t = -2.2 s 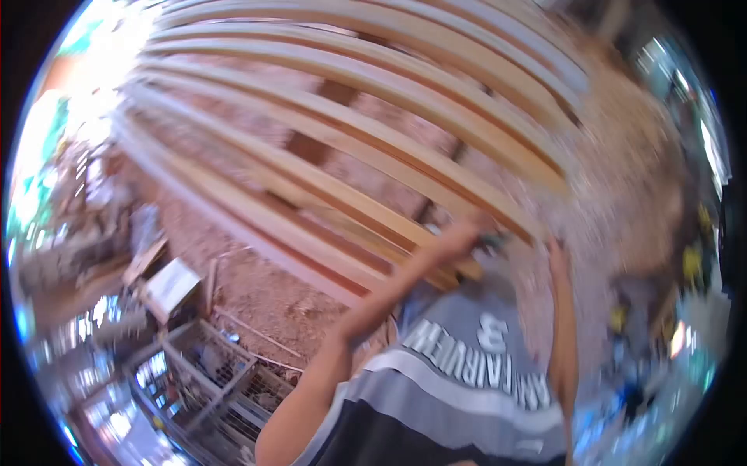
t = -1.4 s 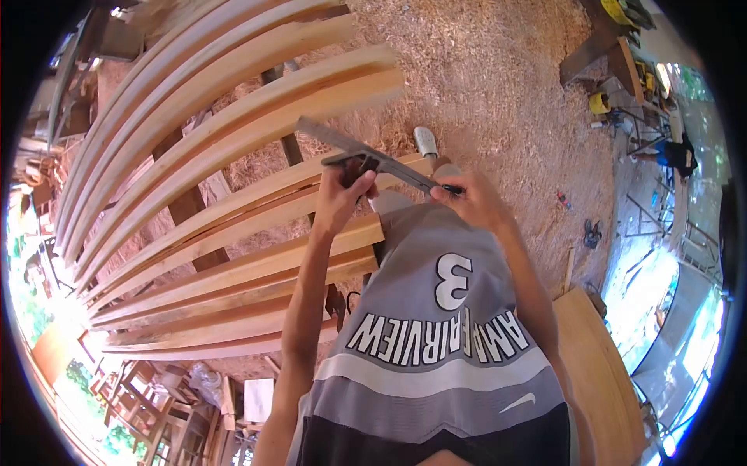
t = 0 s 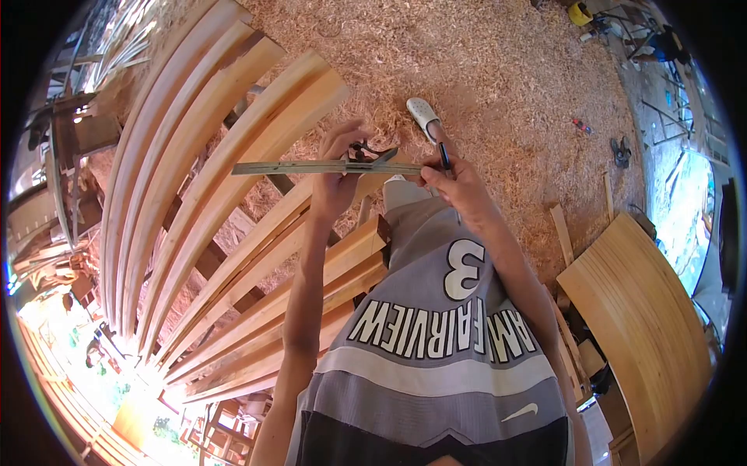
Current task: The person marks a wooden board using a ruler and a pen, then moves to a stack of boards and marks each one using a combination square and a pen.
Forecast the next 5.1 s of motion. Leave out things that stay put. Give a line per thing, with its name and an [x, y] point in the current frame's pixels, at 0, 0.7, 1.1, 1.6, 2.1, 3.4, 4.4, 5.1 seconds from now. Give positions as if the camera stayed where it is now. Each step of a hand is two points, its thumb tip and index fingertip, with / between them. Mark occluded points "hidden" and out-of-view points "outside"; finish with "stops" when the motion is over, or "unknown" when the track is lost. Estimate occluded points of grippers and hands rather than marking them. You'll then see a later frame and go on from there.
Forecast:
metal combination square: [350, 165] [365, 158] [363, 159] [365, 157] [357, 159] [360, 157] [373, 151] [366, 151]
black and clear pen: [444, 157] [436, 160] [433, 163] [429, 161] [422, 161] [428, 165] [443, 171] [436, 166]
shorter wooden board: [239, 256] [239, 256] [235, 258] [242, 254] [233, 264] [238, 258] [228, 272] [236, 253]
left hand: [366, 161]/[366, 137] [379, 194]/[373, 156] [320, 189]/[301, 171] [317, 196]/[308, 175] [315, 199]/[302, 181] [372, 190]/[371, 157] [301, 214]/[290, 191] [384, 178]/[386, 145]
right hand: [424, 169]/[423, 173] [416, 174]/[411, 171] [417, 174]/[412, 168] [416, 172]/[413, 158] [411, 176]/[405, 175] [413, 176]/[410, 182] [422, 170]/[423, 179] [416, 169]/[415, 176]

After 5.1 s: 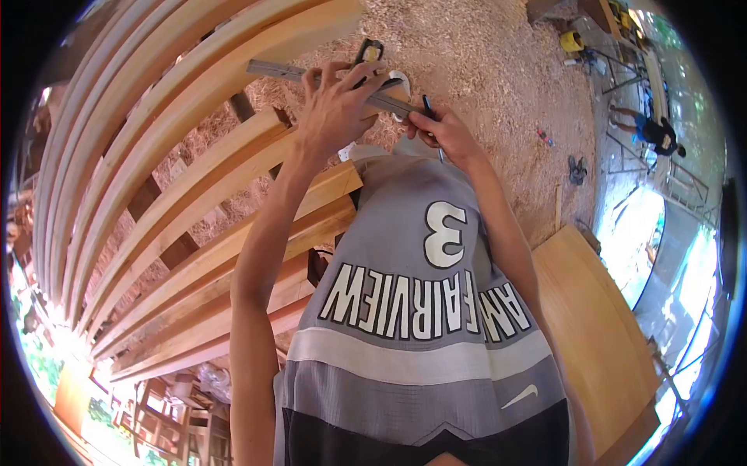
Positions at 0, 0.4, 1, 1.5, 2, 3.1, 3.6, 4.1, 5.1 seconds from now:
black and clear pen: [431, 116] [422, 112] [420, 113] [420, 111] [422, 113] [440, 107] [462, 108] [450, 99] [458, 95]
right hand: [410, 114]/[404, 124] [405, 115]/[399, 124] [405, 116]/[401, 124] [405, 115]/[400, 127] [405, 115]/[400, 126] [426, 109]/[420, 119] [453, 94]/[443, 95] [433, 91]/[427, 90] [435, 86]/[434, 85]

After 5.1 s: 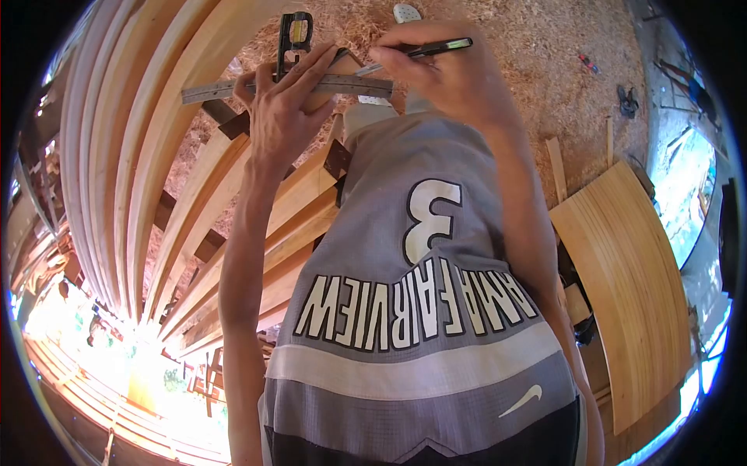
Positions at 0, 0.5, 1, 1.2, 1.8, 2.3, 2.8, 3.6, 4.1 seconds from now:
metal combination square: [292, 73] [294, 72] [292, 71] [293, 73] [292, 71] [291, 72] [292, 73] [288, 75] [327, 137]
black and clear pen: [414, 54] [432, 49] [394, 51] [402, 50] [394, 58] [408, 48] [392, 55] [381, 91] [417, 232]
left hand: [329, 96]/[337, 49] [328, 99]/[335, 51] [330, 98]/[335, 51] [330, 98]/[335, 51] [330, 96]/[337, 52] [329, 96]/[337, 51] [329, 98]/[335, 52] [328, 98]/[335, 53] [309, 117]/[290, 93]
right hand: [373, 54]/[378, 48] [386, 53]/[395, 43] [360, 55]/[366, 51] [361, 54]/[365, 47] [358, 58]/[365, 49] [373, 45]/[377, 41] [353, 61]/[359, 50] [386, 93]/[380, 79] [390, 235]/[394, 216]

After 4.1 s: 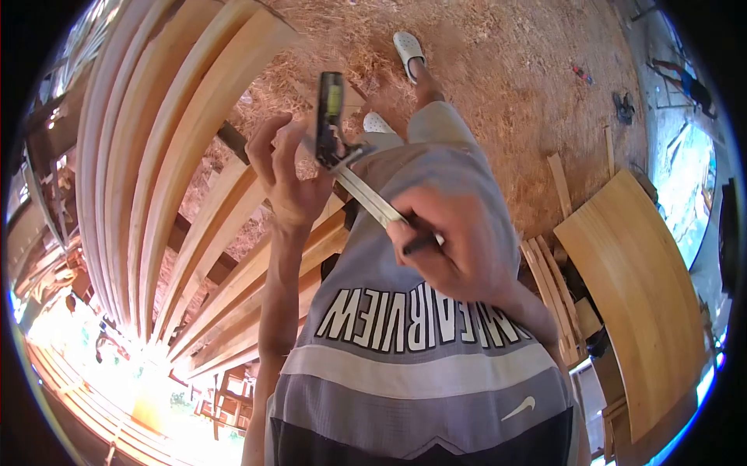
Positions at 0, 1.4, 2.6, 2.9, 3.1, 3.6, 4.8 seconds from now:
metal combination square: [338, 161] [343, 152] [358, 151] [354, 153] [355, 153] [355, 153] [388, 169]
black and clear pen: [420, 242] [383, 42] [406, 41] [407, 45] [407, 44] [404, 41] outside
left hand: [321, 144]/[304, 122] [325, 144]/[322, 113] [328, 137]/[322, 112] stops
right hand: [396, 245]/[399, 229] [359, 104]/[336, 84] [388, 105]/[358, 85] [390, 108]/[357, 87] [390, 107]/[358, 87] [399, 98]/[359, 77] [418, 10]/[399, 23]

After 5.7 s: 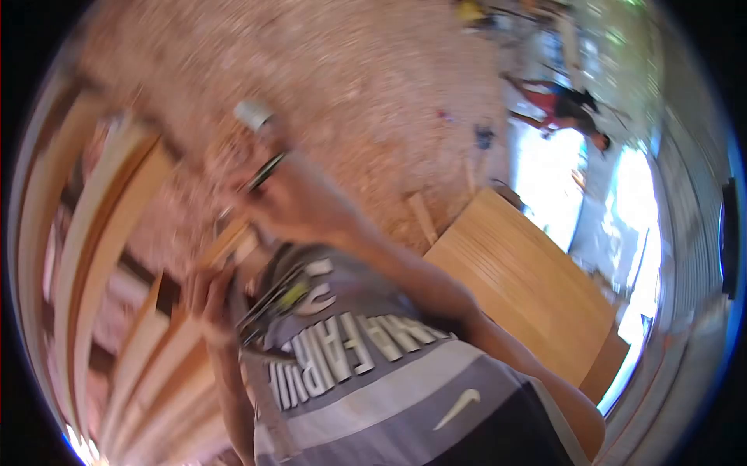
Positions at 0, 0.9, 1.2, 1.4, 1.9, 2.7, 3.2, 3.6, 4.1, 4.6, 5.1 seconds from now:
metal combination square: [263, 326] [192, 261] [249, 240] [274, 238] [283, 247] [251, 245] [251, 221] [263, 219] [290, 211] [322, 228] [302, 236]
black and clear pen: [261, 176] [376, 208] [427, 269] [348, 340] outside outside [202, 388] [195, 331] [195, 262] [281, 225] [282, 233]
left hand: [237, 282]/[228, 264] [220, 246]/[210, 242] [224, 258]/[217, 243] [232, 260]/[220, 251] [240, 269]/[227, 251] [229, 280]/[222, 262] [225, 307]/[218, 295] [235, 258]/[232, 247] [226, 264]/[221, 249] [234, 268]/[234, 248] [235, 269]/[236, 251]
right hand: [236, 202]/[237, 195] [365, 194]/[326, 199] [376, 247]/[337, 216] [368, 362]/[272, 287] outside outside [203, 400]/[193, 384] outside [223, 321]/[200, 306] [282, 273]/[274, 247] [282, 267]/[268, 245]

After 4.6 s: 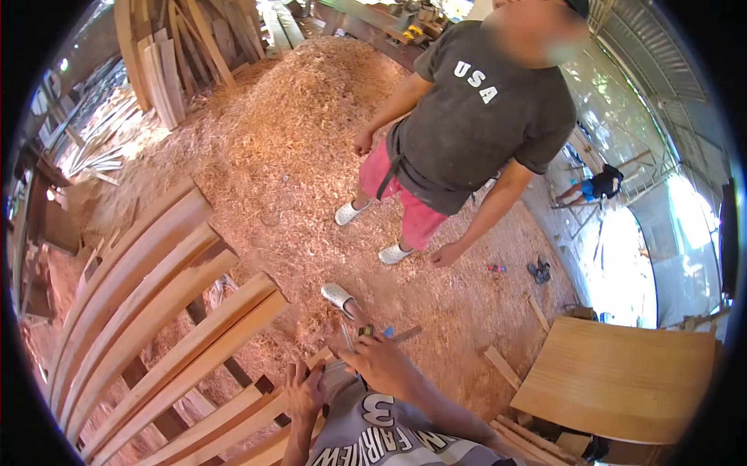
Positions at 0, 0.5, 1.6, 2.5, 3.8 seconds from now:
metal combination square: [373, 343] [362, 348] [364, 347] [370, 350] [347, 407]
black and clear pen: [349, 340] [349, 345] [352, 349] [413, 361] [403, 344]
right hand: [349, 368]/[344, 354] [349, 365]/[341, 353] [356, 365]/[346, 356] [395, 360]/[383, 341] [392, 359]/[393, 354]

